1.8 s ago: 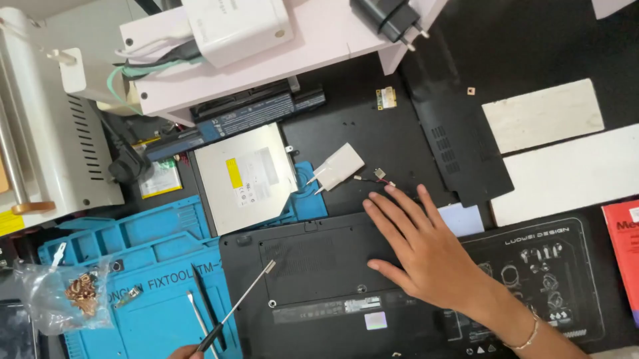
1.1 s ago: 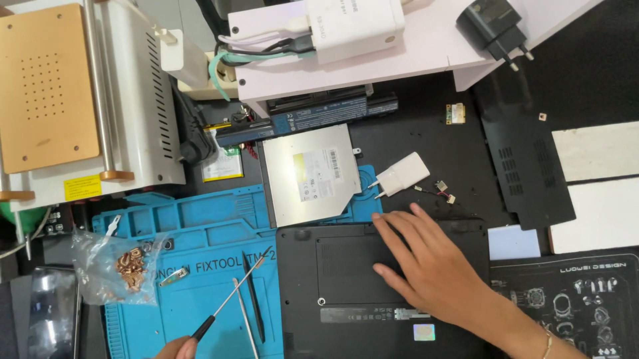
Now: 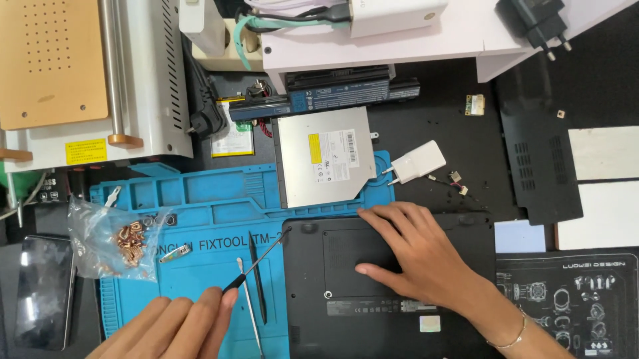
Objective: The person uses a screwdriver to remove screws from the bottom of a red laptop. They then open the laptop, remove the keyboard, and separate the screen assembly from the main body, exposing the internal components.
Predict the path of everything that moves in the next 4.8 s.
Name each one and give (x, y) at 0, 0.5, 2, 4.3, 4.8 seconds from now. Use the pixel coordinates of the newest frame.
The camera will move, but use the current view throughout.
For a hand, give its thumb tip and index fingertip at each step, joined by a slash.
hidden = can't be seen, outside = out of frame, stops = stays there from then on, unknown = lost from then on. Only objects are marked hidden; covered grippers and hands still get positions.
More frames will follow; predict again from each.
black-handled screwdriver: (248, 272) (280, 238) (292, 271) hidden hidden
left hand: (224, 304)/(208, 297) (281, 275)/(254, 259) (279, 301)/(256, 297) unknown
right hand: (360, 271)/(364, 213) (357, 270)/(363, 213) (362, 269)/(348, 234) (376, 321)/(360, 276) (381, 328)/(368, 280)

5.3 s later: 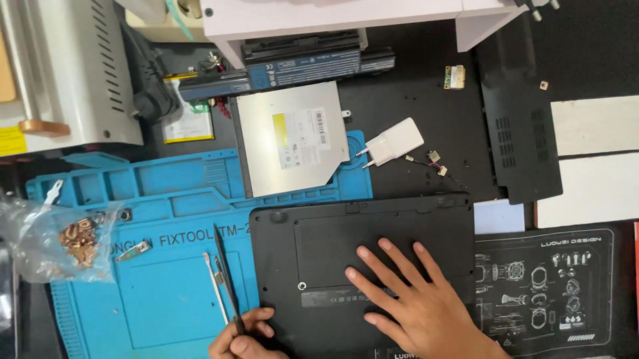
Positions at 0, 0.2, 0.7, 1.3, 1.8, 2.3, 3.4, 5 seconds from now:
black-handled screwdriver: (233, 304) (215, 314) (179, 328) (191, 294) (227, 277) (237, 273) (277, 285) (234, 294)
left hand: outside/(240, 349) (225, 342)/(234, 324) (202, 354)/(221, 333) (204, 337)/(225, 325) (229, 319)/(242, 313) (236, 314)/(243, 305) (260, 316)/(260, 311) (227, 328)/(214, 333)
right hand: (365, 319)/(351, 274) (368, 313)/(357, 267) (378, 312)/(370, 265) (421, 314)/(412, 278) (461, 297)/(444, 289) (443, 306)/(429, 284) (353, 315)/(350, 265) (351, 326)/(338, 296)

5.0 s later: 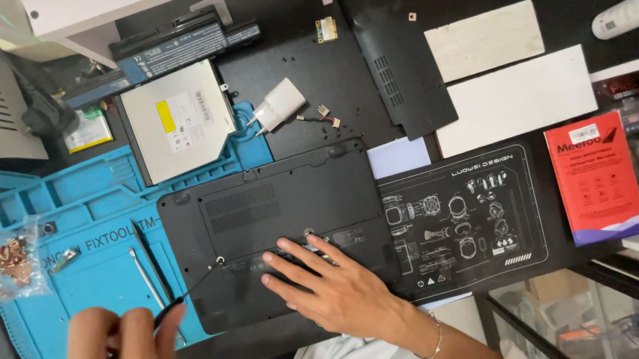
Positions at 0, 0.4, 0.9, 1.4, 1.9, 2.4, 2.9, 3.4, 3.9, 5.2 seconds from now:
black-handled screwdriver: (180, 298) (199, 284) (170, 321) (177, 316) (196, 294) (190, 302) (184, 302) (178, 303) (76, 305) (88, 289)
red Acer laptop with black underside: (280, 235) (280, 235) (280, 235) (280, 235) (280, 235) (280, 235) (280, 235) (280, 235) (280, 235) (288, 247)
left hand: (175, 331)/(159, 336) (189, 309)/(154, 312) (184, 341)/(156, 322) (194, 339)/(166, 322) (178, 342)/(158, 321) (188, 337)/(158, 318) (178, 339)/(168, 318) (142, 356)/(150, 324) (75, 342)/(76, 342) (237, 290)/(177, 268)
right hand: (293, 311)/(271, 283) (289, 314)/(267, 285) (289, 313)/(264, 288) (289, 311)/(266, 287) (289, 311)/(266, 286) (290, 310)/(266, 285) (291, 309)/(268, 283) (292, 305)/(270, 276) (306, 303)/(286, 271) (385, 271)/(398, 200)

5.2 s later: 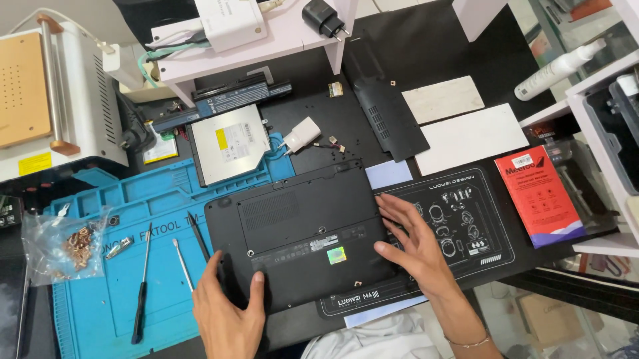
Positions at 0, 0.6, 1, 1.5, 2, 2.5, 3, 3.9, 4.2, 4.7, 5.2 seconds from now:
red Acer laptop with black underside: (301, 237) (309, 242) (310, 246) (310, 245) (308, 244) (309, 246) (305, 244) (312, 246) (307, 241) (282, 252) (275, 252)
left hand: (258, 276)/(214, 254) (268, 288)/(226, 266) (252, 294)/(219, 277) (254, 297)/(225, 279) (300, 325)/(251, 264) (300, 323)/(241, 272) (298, 322)/(239, 272) (298, 334)/(243, 271) (265, 328)/(240, 291) (213, 314)/(198, 272) (195, 310)/(148, 293)
right hand: (376, 248)/(383, 198) (398, 235)/(392, 204) (400, 230)/(391, 202) (403, 233)/(397, 207) (395, 233)/(394, 207) (392, 230)/(392, 206) (377, 237)/(396, 201) (379, 226)/(391, 207) (386, 224)/(386, 202) (347, 295)/(336, 234) (349, 239)/(315, 210)

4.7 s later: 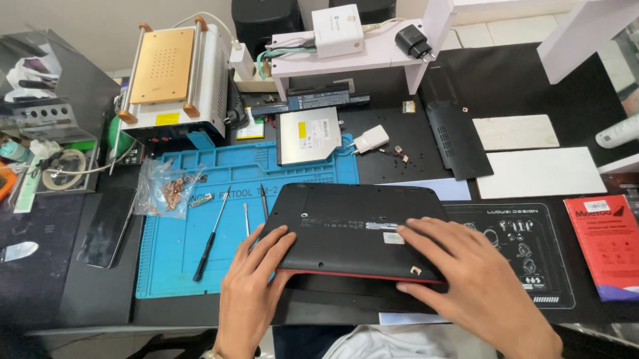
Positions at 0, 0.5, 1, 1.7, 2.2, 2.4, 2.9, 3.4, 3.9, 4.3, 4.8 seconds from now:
red Acer laptop with black underside: (357, 229) (352, 228) (354, 216) (384, 227) (385, 232) (390, 240) (382, 228) (332, 198) (347, 215) (360, 215) (366, 211)
left hand: (286, 269)/(288, 229) (274, 260)/(247, 234) (282, 284)/(263, 278) (314, 315)/(300, 320) (352, 340)/(336, 333) (345, 341)/(334, 321) (295, 317)/(293, 303) (255, 191)/(251, 178) (335, 168)/(346, 153) (348, 159)/(361, 147) (358, 154)/(370, 145)
right hand: (405, 282)/(407, 226) (416, 235)/(393, 202) (412, 208)/(417, 188) (461, 220)/(475, 209) (462, 226)/(475, 217) (477, 234)/(489, 226) (526, 258)/(527, 242) (416, 286)/(415, 264) (355, 324)/(360, 293) (351, 323)/(347, 302) (353, 327)/(339, 303)

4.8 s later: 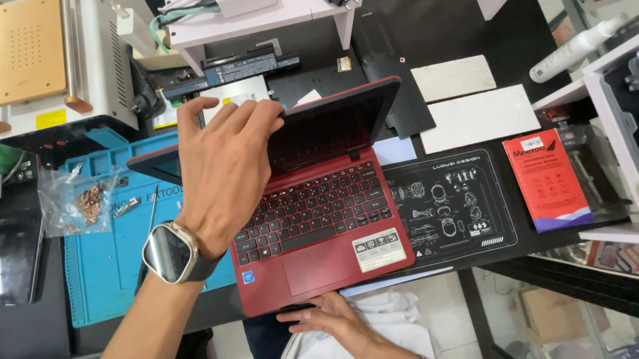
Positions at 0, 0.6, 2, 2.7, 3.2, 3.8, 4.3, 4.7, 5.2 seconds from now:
red Acer laptop with black underside: (300, 189) (290, 182) (293, 178) (295, 185) (305, 226) (317, 236) (315, 230) (302, 210) (322, 232)
left hand: (266, 128)/(275, 116) (263, 99)/(266, 94) (256, 78)/(248, 41) (262, 133)/(257, 93) (285, 267)/(287, 229) (310, 302)/(309, 287) (292, 296)/(293, 280) (257, 214)/(234, 192) (275, 294)/(276, 281)
right hand: (309, 310)/(296, 285) (337, 301)/(325, 288) (330, 254)/(324, 215) (328, 253)/(321, 214) (329, 267)/(328, 237) (363, 251)/(366, 227) (350, 253)/(350, 228) (317, 243)/(320, 210) (437, 217)/(418, 211)

